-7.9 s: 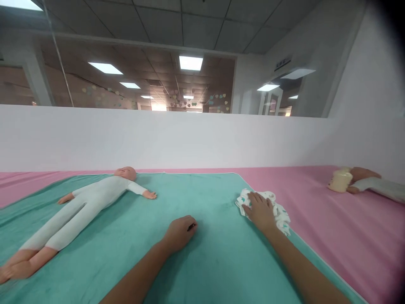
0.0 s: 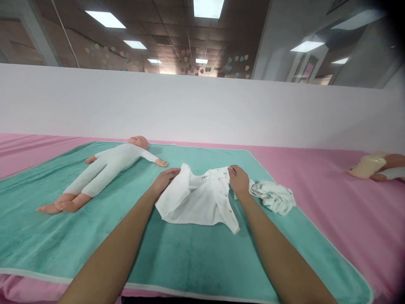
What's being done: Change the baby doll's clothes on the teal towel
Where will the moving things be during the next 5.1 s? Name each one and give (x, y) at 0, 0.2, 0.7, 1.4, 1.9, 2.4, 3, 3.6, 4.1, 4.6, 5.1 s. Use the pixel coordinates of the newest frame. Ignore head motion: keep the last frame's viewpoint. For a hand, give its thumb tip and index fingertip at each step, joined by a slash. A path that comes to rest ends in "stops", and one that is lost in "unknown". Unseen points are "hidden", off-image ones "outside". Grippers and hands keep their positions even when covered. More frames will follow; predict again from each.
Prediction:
white printed baby shirt: (199, 199) (201, 201) (199, 199) (200, 197) (197, 196) (190, 192) (192, 194) (190, 196) (194, 196) stops
left hand: (179, 174)/(182, 171) (187, 186)/(189, 180) (185, 178)/(184, 179) (168, 169)/(166, 172) (166, 183)/(168, 180) (156, 172)/(156, 173) (160, 178)/(158, 179) (163, 182)/(157, 186) (169, 182)/(172, 187) (153, 186)/(145, 183) (139, 176)/(138, 171)
right hand: (231, 168)/(228, 169) (227, 175)/(226, 173) (225, 174)/(224, 176) (229, 180)/(226, 179) (232, 173)/(228, 171) (229, 173)/(228, 169) (239, 163)/(236, 162) (206, 186)/(204, 179) stops

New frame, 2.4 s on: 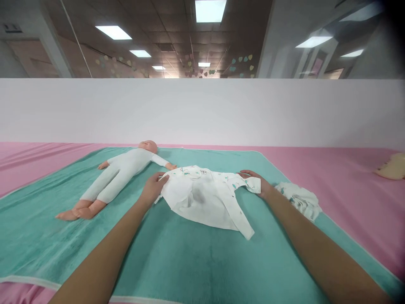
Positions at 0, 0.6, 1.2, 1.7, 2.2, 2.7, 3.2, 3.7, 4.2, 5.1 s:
left hand: (170, 176)/(169, 178) (173, 183)/(171, 184) (176, 186)/(170, 191) (186, 188)/(188, 193) (167, 191)/(157, 187) (152, 180)/(150, 176) (155, 174)/(154, 168) (179, 191)/(188, 183) (153, 181)/(162, 173) (211, 216)/(205, 206)
right hand: (244, 177)/(242, 172) (256, 165)/(252, 164) (220, 190)/(217, 182) (219, 190)/(217, 182) (220, 189)/(217, 183) (220, 190)/(217, 183) (220, 189)/(218, 183) (221, 189)/(218, 183) (220, 190)/(218, 183) (218, 191)/(214, 184)

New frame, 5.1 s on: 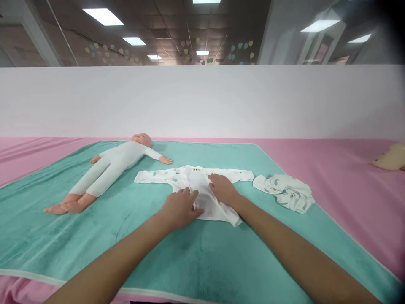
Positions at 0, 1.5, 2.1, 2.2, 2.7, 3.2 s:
white printed baby shirt: (201, 190) (197, 193) (199, 185) (198, 186) (194, 187) (191, 195)
left hand: (201, 208)/(196, 199) (159, 179)/(166, 171) (181, 225)/(184, 214) (181, 221)/(184, 218) (175, 213)/(180, 214) (176, 181)/(181, 177)
right hand: (210, 184)/(207, 177) (225, 173)/(221, 167) (187, 226)/(185, 208) (190, 219)/(189, 214) (199, 218)/(200, 219) (205, 196)/(202, 197)

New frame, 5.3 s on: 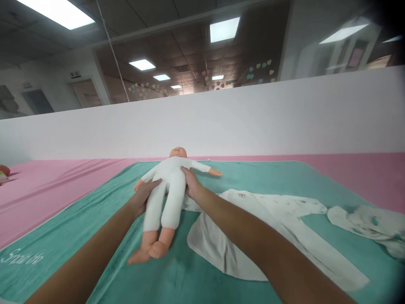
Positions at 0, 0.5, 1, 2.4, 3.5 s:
white printed baby shirt: (259, 224) (259, 224) (259, 224) (216, 232) (222, 228)
baby doll with white cloth body: (171, 176) (301, 224) (290, 223) (278, 230) (275, 221)
left hand: (165, 181)/(166, 178) (282, 240)/(257, 217) (249, 212)/(243, 214) (206, 194)/(204, 197) (224, 191)/(219, 190)

